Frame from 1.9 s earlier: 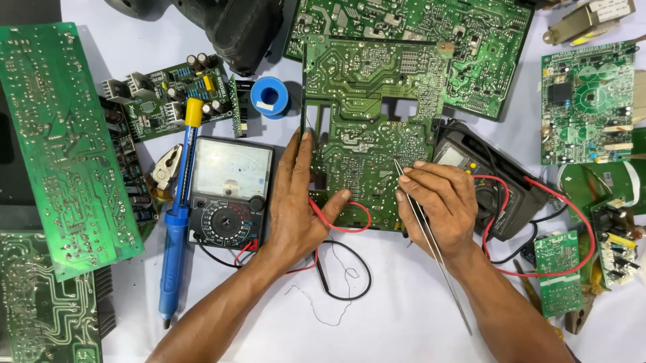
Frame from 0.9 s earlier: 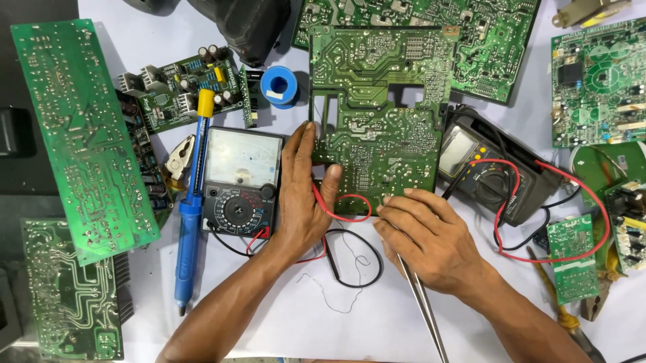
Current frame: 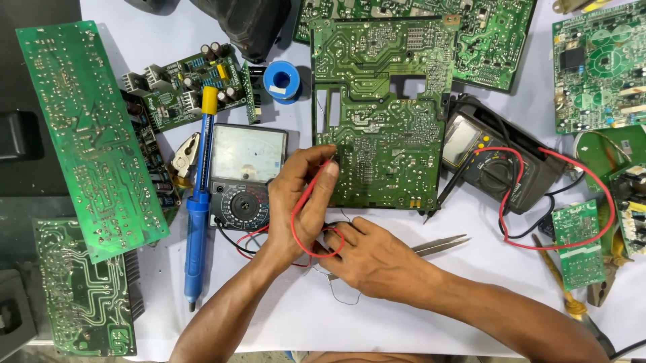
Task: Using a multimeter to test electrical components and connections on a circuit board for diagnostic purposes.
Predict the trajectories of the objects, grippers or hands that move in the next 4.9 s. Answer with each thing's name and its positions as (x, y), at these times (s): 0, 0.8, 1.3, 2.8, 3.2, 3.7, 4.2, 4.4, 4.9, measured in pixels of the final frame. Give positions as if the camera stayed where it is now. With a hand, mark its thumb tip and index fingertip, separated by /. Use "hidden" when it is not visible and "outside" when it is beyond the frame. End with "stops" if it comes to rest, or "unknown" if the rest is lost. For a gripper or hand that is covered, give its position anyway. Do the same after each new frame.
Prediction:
red multimeter probe: (316, 182) (345, 184) (346, 185) (351, 180) (351, 181) (347, 181) (348, 180) (340, 174) (341, 174)
black multimeter probe: (325, 245) (434, 167) (418, 188) (414, 182) (414, 183) (411, 184) (410, 182) (410, 181) (405, 179)
left hand: (330, 168)/(334, 151) (362, 174)/(360, 158) (364, 171)/(365, 158) (371, 166)/(373, 149) (372, 166)/(375, 150) (368, 167)/(370, 150) (370, 166)/(371, 149) (359, 162)/(360, 145) (360, 162)/(359, 148)
right hand: (338, 251)/(330, 255) (431, 176)/(446, 174) (400, 176)/(405, 171) (394, 164)/(395, 157) (395, 164)/(393, 161) (392, 168)/(392, 159) (389, 166)/(390, 158) (391, 167)/(391, 157) (387, 165)/(386, 153)

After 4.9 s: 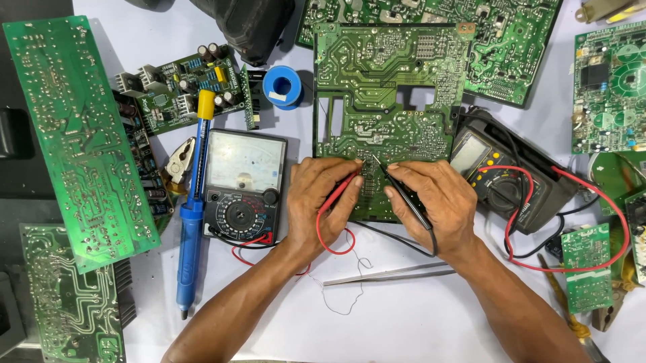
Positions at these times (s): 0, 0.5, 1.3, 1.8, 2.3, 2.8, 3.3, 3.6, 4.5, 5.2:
red multimeter probe: (340, 190) (343, 190) (337, 187) (339, 188) (329, 183) (328, 183) (329, 182) (330, 185) stops
left hand: (360, 179)/(360, 165) (363, 178)/(365, 162) (360, 174)/(360, 157) (360, 175)/(362, 159) (351, 170)/(351, 156) (352, 169)/(352, 153) (353, 167)/(354, 153) (354, 172)/(355, 160) (351, 173)/(354, 161) (357, 176)/(358, 162)

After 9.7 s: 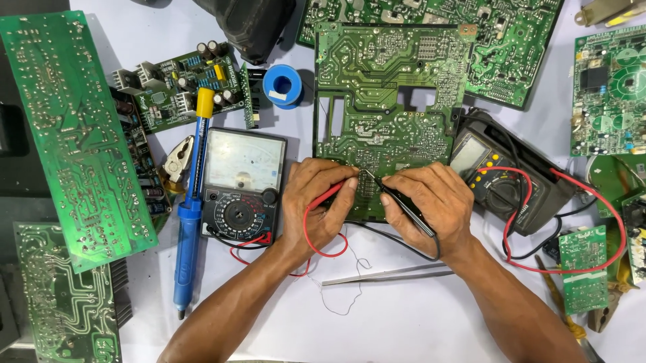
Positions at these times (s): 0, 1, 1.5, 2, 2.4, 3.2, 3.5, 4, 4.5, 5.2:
right hand: (384, 192)/(384, 183) (383, 196)/(382, 186) (381, 195)/(383, 186) (384, 199)/(384, 193) stops

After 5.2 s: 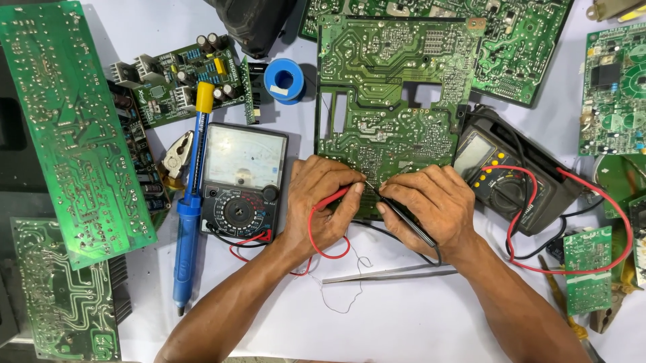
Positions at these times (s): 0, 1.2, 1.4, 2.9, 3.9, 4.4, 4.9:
red multimeter probe: (335, 196) (333, 194) (332, 194) (341, 191) (363, 170) (369, 177) (373, 177)
black multimeter probe: (408, 220) (410, 221) (410, 220) (415, 211) (441, 189) (441, 193) (442, 197)
left hand: (360, 184)/(366, 180) (356, 182)/(360, 182) (356, 182)/(359, 182) (365, 181)/(364, 172) (385, 158)/(387, 146) (392, 170)/(397, 156) (396, 171)/(399, 154)
right hand: (381, 198)/(382, 193) (382, 200)/(382, 196) (382, 200)/(381, 194) (391, 185)/(395, 180) (423, 162)/(428, 154) (422, 167)/(424, 158) (421, 170)/(425, 159)

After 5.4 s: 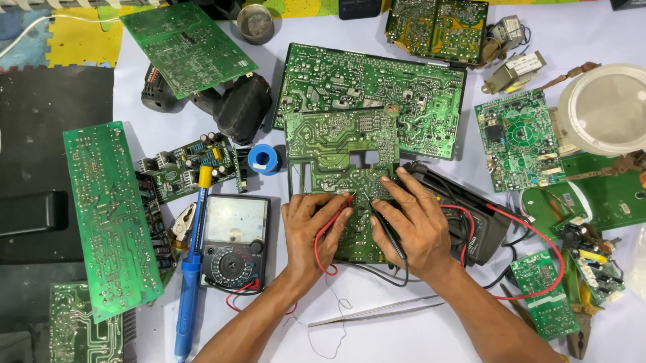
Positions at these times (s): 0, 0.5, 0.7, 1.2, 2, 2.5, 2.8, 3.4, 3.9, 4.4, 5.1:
red multimeter probe: (333, 218) (332, 213) (335, 214) (335, 218) (353, 214) (353, 214) (352, 214) (352, 214) (351, 217) stops
black multimeter probe: (390, 234) (391, 230) (390, 227) (397, 231) (404, 229) (403, 225) (403, 225) (403, 227) (409, 228) (407, 234) (410, 237)
left hand: (350, 211)/(348, 195) (347, 208)/(346, 191) (350, 208)/(348, 191) (351, 211)/(351, 193) (371, 209)/(369, 192) (369, 207)/(369, 193) stops
right hand: (370, 215)/(373, 206) (374, 212)/(377, 203) (375, 208)/(377, 201) (382, 209)/(385, 203) (388, 206)/(392, 201) (386, 203)/(390, 197) (386, 203)/(390, 198) (386, 205)/(390, 200) (391, 204)/(395, 201) (387, 210)/(391, 207) (394, 211)/(397, 211)

